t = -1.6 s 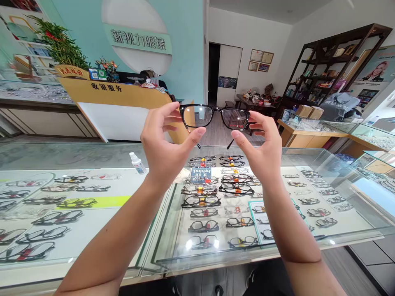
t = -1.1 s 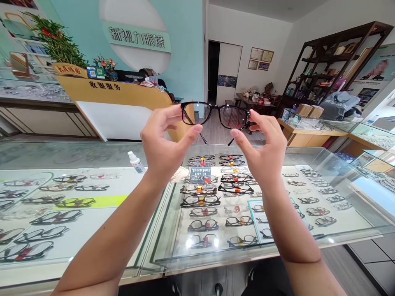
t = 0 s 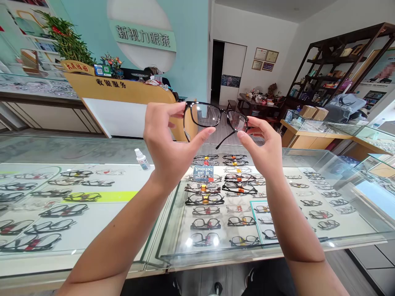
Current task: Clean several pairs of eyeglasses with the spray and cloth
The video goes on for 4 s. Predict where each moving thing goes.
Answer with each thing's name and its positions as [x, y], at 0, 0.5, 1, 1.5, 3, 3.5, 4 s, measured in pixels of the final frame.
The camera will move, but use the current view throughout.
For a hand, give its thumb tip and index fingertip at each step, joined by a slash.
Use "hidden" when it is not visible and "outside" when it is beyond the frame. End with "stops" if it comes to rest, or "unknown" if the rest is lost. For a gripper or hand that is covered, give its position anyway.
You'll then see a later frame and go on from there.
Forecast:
left hand: [216, 132]/[189, 108] [218, 132]/[189, 109] [216, 131]/[191, 109] [217, 131]/[191, 111] [210, 129]/[189, 112] [209, 131]/[190, 113] [208, 132]/[191, 115]
right hand: [238, 133]/[244, 120] [237, 133]/[244, 121] [238, 133]/[247, 118] [238, 133]/[247, 117] [241, 133]/[249, 114] stops

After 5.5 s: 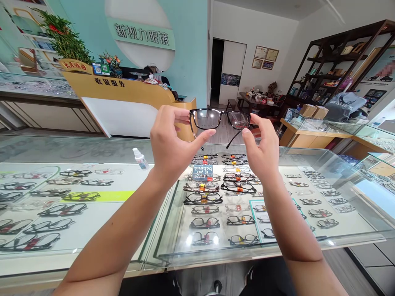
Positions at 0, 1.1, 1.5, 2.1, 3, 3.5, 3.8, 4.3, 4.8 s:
black-framed eyeglasses: [223, 118] [220, 119] [218, 111] [213, 115] [218, 120] [222, 124] [221, 124] [221, 126] [226, 134]
left hand: [216, 131]/[192, 118] [213, 132]/[190, 115] [209, 131]/[183, 103] [210, 131]/[175, 103] [215, 136]/[180, 105] [217, 137]/[184, 109] [217, 136]/[189, 112] [219, 137]/[192, 112] [224, 146]/[205, 114]
right hand: [244, 130]/[246, 117] [240, 131]/[242, 117] [239, 134]/[251, 103] [234, 137]/[247, 109] [251, 126]/[254, 118] [259, 124]/[255, 122] [257, 125]/[253, 123] [255, 128]/[251, 124] [232, 135]/[229, 139]

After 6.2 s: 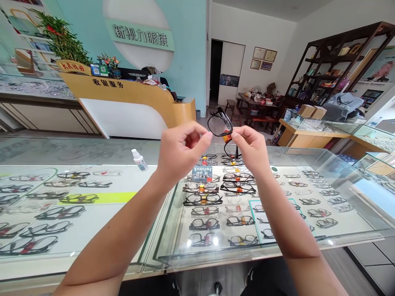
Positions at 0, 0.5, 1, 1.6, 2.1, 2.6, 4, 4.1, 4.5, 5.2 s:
black-framed eyeglasses: [227, 134] [216, 129] [212, 143] [209, 167] [208, 170] [205, 170] stops
clear-framed eyeglasses with red tag: [204, 163] [204, 163] [204, 163] [204, 163] [204, 163] [204, 163] [216, 148] [221, 145] [241, 157] [223, 167]
left hand: [211, 135]/[207, 140] [222, 138]/[214, 141] [212, 144]/[207, 147] [206, 166]/[206, 167] [206, 170]/[205, 169] [184, 179]/[186, 169] [213, 146]/[211, 147] [218, 144]/[214, 145] [228, 153]/[219, 154] [220, 171]/[215, 172]
right hand: [231, 134]/[229, 138] [218, 142]/[212, 139] [241, 145]/[247, 154] [250, 160]/[253, 163] [249, 161]/[252, 164] [249, 158]/[250, 163] [246, 157]/[248, 165] [243, 158]/[246, 166] [233, 161]/[234, 169] [220, 178]/[223, 179]

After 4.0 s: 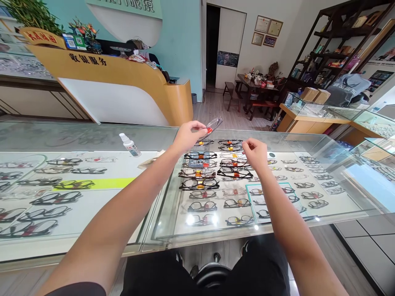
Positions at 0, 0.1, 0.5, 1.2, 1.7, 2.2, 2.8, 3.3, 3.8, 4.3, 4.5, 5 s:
clear-framed eyeglasses with red tag: [208, 131] [212, 126] [219, 137] [213, 153] [214, 152] [210, 147] [214, 146] [201, 141] [208, 147] [217, 152] [224, 150] [229, 145]
left hand: [208, 131]/[206, 131] [213, 128]/[209, 129] [223, 137]/[214, 138] [214, 156]/[209, 157] [216, 155]/[209, 154] [209, 149]/[206, 151] [213, 152]/[209, 153] [203, 147]/[201, 148] [207, 150]/[204, 151] [207, 152]/[204, 150] [160, 133]/[153, 130] [139, 146]/[127, 141]
right hand: [242, 143]/[244, 151] [240, 143]/[243, 152] [229, 147]/[230, 154] [214, 163]/[218, 165] [214, 159]/[218, 163] [222, 149]/[225, 154] [221, 153]/[228, 147] [223, 154]/[231, 140] [212, 161]/[215, 148] [209, 165]/[206, 152] [214, 159]/[212, 147] [220, 155]/[218, 143]

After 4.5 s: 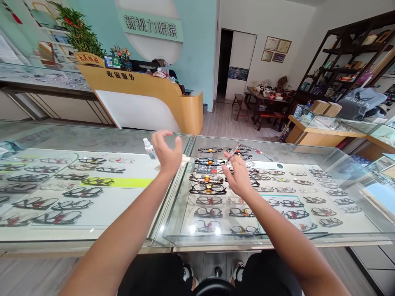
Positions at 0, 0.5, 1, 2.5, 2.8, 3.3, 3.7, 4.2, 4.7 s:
clear-framed eyeglasses with red tag: [233, 157] [238, 152] [241, 152] [231, 157] [234, 157] [234, 156] [230, 159] stops
small white spray bottle: [150, 150] [148, 150] [189, 147] [212, 165] [214, 170] [191, 147] [147, 144] [147, 148] [148, 148]
left hand: [178, 140]/[172, 136] [158, 149]/[148, 145] [201, 144]/[193, 146] [218, 155]/[213, 172] [225, 165]/[213, 178] [194, 138]/[193, 149] [156, 146]/[150, 142] [158, 148]/[148, 146] [180, 170]/[182, 164]
right hand: [224, 166]/[222, 154] [229, 162]/[228, 150] [236, 162]/[228, 152] [230, 160]/[220, 166] [234, 157]/[223, 161] [234, 156]/[224, 159] [233, 159]/[222, 165] stops

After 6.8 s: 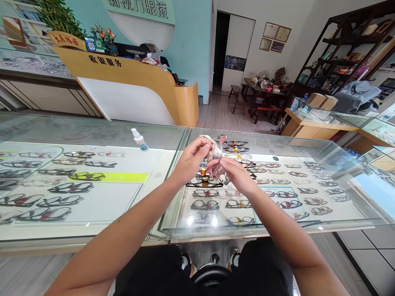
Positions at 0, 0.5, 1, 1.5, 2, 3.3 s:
clear-framed eyeglasses with red tag: [218, 156] [218, 158] [225, 124] [224, 120] [221, 121] [220, 120]
cream cleaning cloth: [211, 148] [220, 152] [231, 105] [210, 94] [213, 99] [213, 96]
left hand: [214, 144]/[211, 152] [221, 149]/[212, 145] [233, 120]/[225, 113] [212, 103]/[212, 112] [208, 86]/[210, 110] [210, 93]/[207, 110]
right hand: [218, 160]/[207, 170] [217, 162]/[208, 174] [222, 123]/[216, 143] [223, 119]/[216, 137] [221, 123]/[215, 140] [219, 121]/[210, 136]

